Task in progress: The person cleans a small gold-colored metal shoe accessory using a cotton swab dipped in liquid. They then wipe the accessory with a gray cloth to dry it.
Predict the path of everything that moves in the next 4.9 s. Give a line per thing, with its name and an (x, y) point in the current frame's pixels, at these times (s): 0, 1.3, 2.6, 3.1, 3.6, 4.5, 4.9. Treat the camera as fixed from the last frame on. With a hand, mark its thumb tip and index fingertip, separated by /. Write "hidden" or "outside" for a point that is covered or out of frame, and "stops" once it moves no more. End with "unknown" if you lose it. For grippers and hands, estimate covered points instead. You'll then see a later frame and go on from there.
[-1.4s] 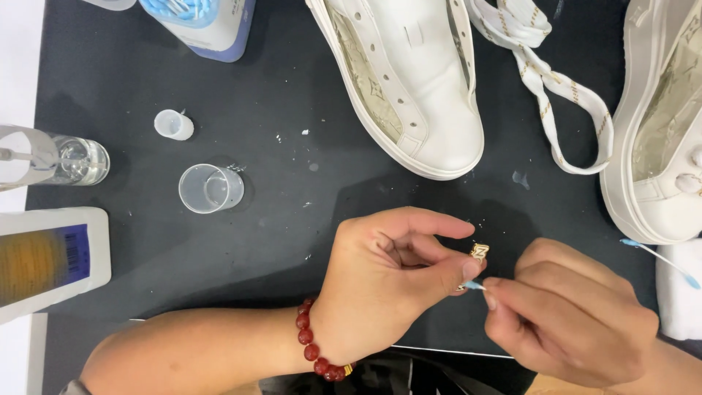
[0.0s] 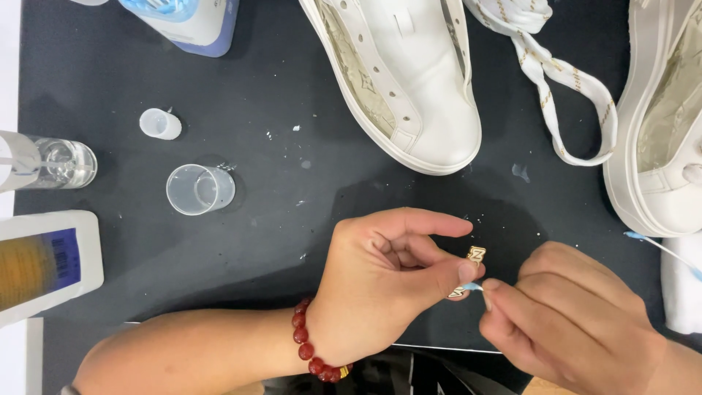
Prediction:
gold metal lettered shoe tag: (472, 264) (472, 264) (475, 267) (474, 268) (474, 269) (474, 269) (487, 272)
blue-tipped cotton swab: (480, 289) (482, 294) (494, 297) (485, 304) (492, 294) (468, 304) (498, 289)
right hand: (489, 289)/(500, 283) (493, 290)/(501, 285) (486, 307)/(508, 289) (485, 317)/(501, 297) (492, 301)/(508, 287) (473, 320)/(483, 302) (514, 288)/(521, 277)

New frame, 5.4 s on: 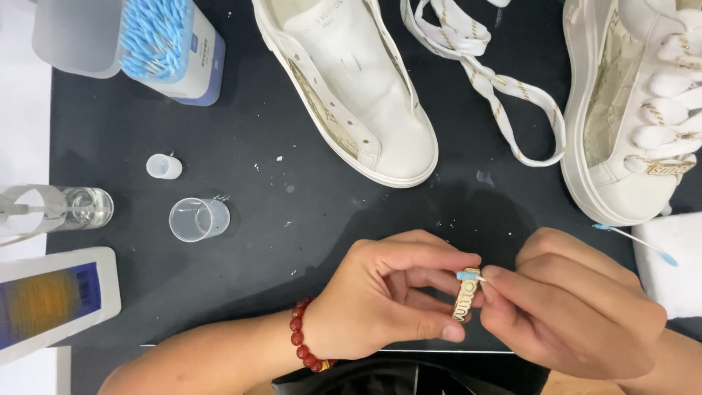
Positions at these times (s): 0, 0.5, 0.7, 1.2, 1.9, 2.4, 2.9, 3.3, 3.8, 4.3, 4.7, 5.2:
gold metal lettered shoe tag: (466, 295) (463, 301) (467, 311) (467, 309) (478, 326) (473, 319) (472, 312) (471, 314) (473, 316) (473, 303) (469, 306) (465, 308)
blue-tipped cotton swab: (478, 279) (479, 322) (484, 308) (485, 307) (498, 297) (493, 291) (490, 290) (487, 290) (487, 296) (483, 327) (485, 292) (484, 312)
left hand: (453, 329)/(477, 262) (454, 348)/(467, 272) (455, 355)/(470, 278) (456, 352)/(470, 274) (466, 371)/(476, 296) (463, 364)/(477, 285) (471, 353)/(471, 282) (465, 353)/(473, 276) (465, 359)/(471, 282) (464, 349)/(470, 275) (458, 347)/(465, 273) (457, 354)/(461, 279)
right hand: (483, 277)/(498, 263) (489, 318)/(499, 311) (496, 299)/(505, 293) (498, 301)/(505, 292) (508, 290)/(519, 280) (504, 283)/(518, 277) (496, 285)/(515, 278) (492, 277)/(513, 277) (500, 299)/(510, 285) (491, 339)/(496, 316) (500, 290)/(510, 274) (500, 304)/(507, 295)

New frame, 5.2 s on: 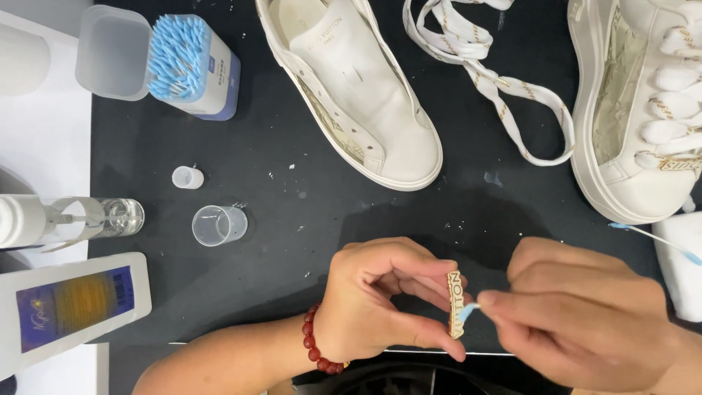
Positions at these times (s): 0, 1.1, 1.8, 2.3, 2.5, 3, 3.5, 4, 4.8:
gold metal lettered shoe tag: (455, 304) (458, 320) (458, 321) (460, 322) (460, 322) (461, 324) (460, 322) (461, 319) (463, 315)
blue-tipped cotton swab: (473, 307) (482, 316) (482, 356) (480, 351) (488, 335) (486, 326) (485, 329) (481, 326) (472, 332)
left hand: (449, 349)/(450, 276) (442, 368)/(451, 290) (445, 367)/(451, 290) (447, 368)/(453, 294) (448, 367)/(451, 293) (449, 370)/(454, 296) (448, 367)/(454, 293) (449, 365)/(455, 292) (452, 361)/(461, 287)
right hand: (491, 300)/(493, 290) (487, 319)/(508, 311) (487, 354)/(497, 336) (479, 352)/(492, 338) (495, 339)/(506, 324) (494, 322)/(504, 313) (491, 326)/(498, 314) (495, 326)/(496, 311) (488, 333)/(483, 322)

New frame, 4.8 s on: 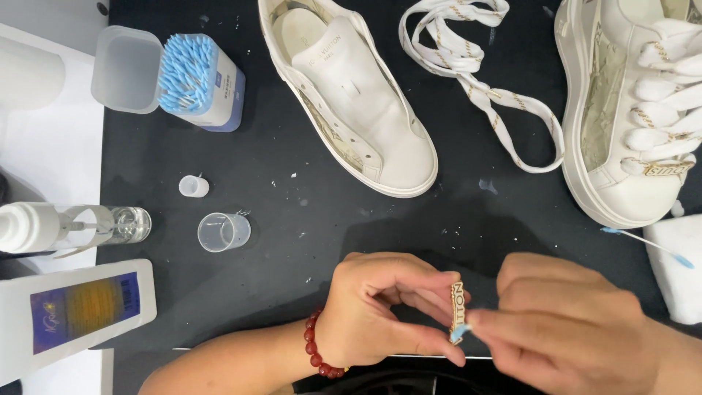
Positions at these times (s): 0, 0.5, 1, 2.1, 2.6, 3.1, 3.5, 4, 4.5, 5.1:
gold metal lettered shoe tag: (457, 312) (459, 316) (421, 278) (385, 380) (383, 390) outside outside outside outside outside
blue-tipped cotton swab: (466, 328) (476, 284) (498, 278) (492, 305) stops
left hand: (448, 357)/(454, 283) (449, 356)/(462, 281) (425, 316)/(417, 248) outside/(383, 350) outside/(380, 365) outside outside outside outside outside
right hand: (482, 329)/(476, 316) (488, 285)/(494, 272) (510, 290)/(506, 268) outside unknown

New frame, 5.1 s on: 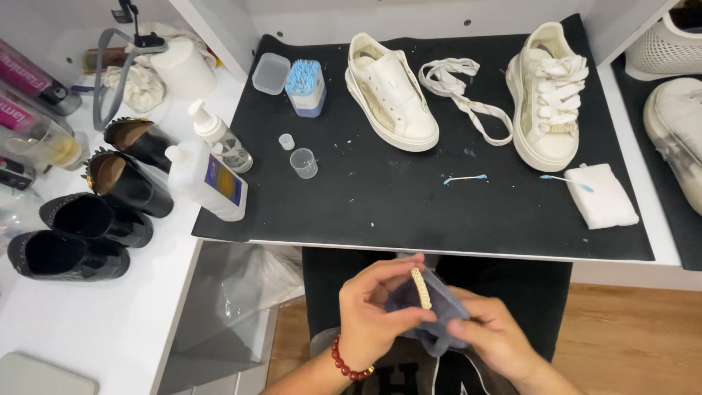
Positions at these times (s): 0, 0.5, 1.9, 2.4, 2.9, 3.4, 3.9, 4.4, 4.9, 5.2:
gold metal lettered shoe tag: (421, 289) (445, 302) hidden (434, 311) (448, 340) (447, 346) (440, 345) (436, 341) (449, 340) (446, 343)
gray cloth: (437, 311) (445, 327) (434, 315) (439, 325) (433, 328) (434, 325) (429, 326) (427, 323) (436, 336) (437, 333)
left hand: (435, 320)/(416, 268) (454, 340)/(444, 295) (429, 293)/(427, 295) (442, 316)/(444, 312) (438, 324)/(444, 324) (444, 331)/(447, 323) (428, 328)/(435, 321) (432, 326)/(431, 323) (415, 306)/(425, 281) (427, 319)/(431, 296)
right hand: (456, 322)/(440, 316) (456, 312)/(442, 295) (439, 320)/(437, 315) (456, 306)/(452, 327) (469, 337)/(448, 341) (458, 340)/(456, 354) (459, 349)/(450, 348) (472, 335)/(444, 338) (468, 338)/(452, 345) (463, 332)/(446, 336)

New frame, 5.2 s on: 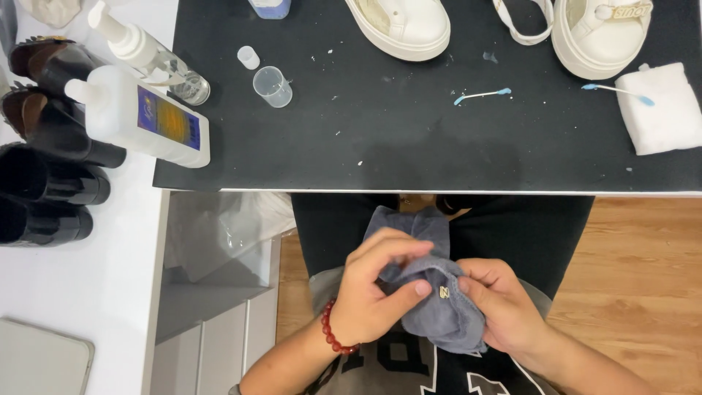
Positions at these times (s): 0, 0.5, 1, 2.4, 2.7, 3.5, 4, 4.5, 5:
gold metal lettered shoe tag: (443, 292) (422, 301) (433, 302) (430, 314) (436, 310) (443, 294) (427, 303) (429, 305) (445, 303)
gray cloth: (433, 285) (430, 283) (433, 297) (427, 302) (430, 299) (434, 291) (428, 299) (428, 299) (433, 294)
left hand: (423, 279)/(428, 253) (432, 315)/(430, 292) (428, 309)/(425, 290) (418, 320)/(421, 295) (429, 317)/(433, 291) (440, 299)/(442, 286) (418, 294)/(420, 286) (416, 298)/(418, 290) (441, 306)/(444, 293)
right hand: (462, 280)/(443, 284) (448, 303)/(439, 298) (469, 289)/(439, 291) (463, 304)/(432, 302) (459, 301)/(434, 301) (457, 279)/(430, 283) (453, 310)/(430, 301) (463, 304)/(433, 301) (461, 306)/(439, 303)

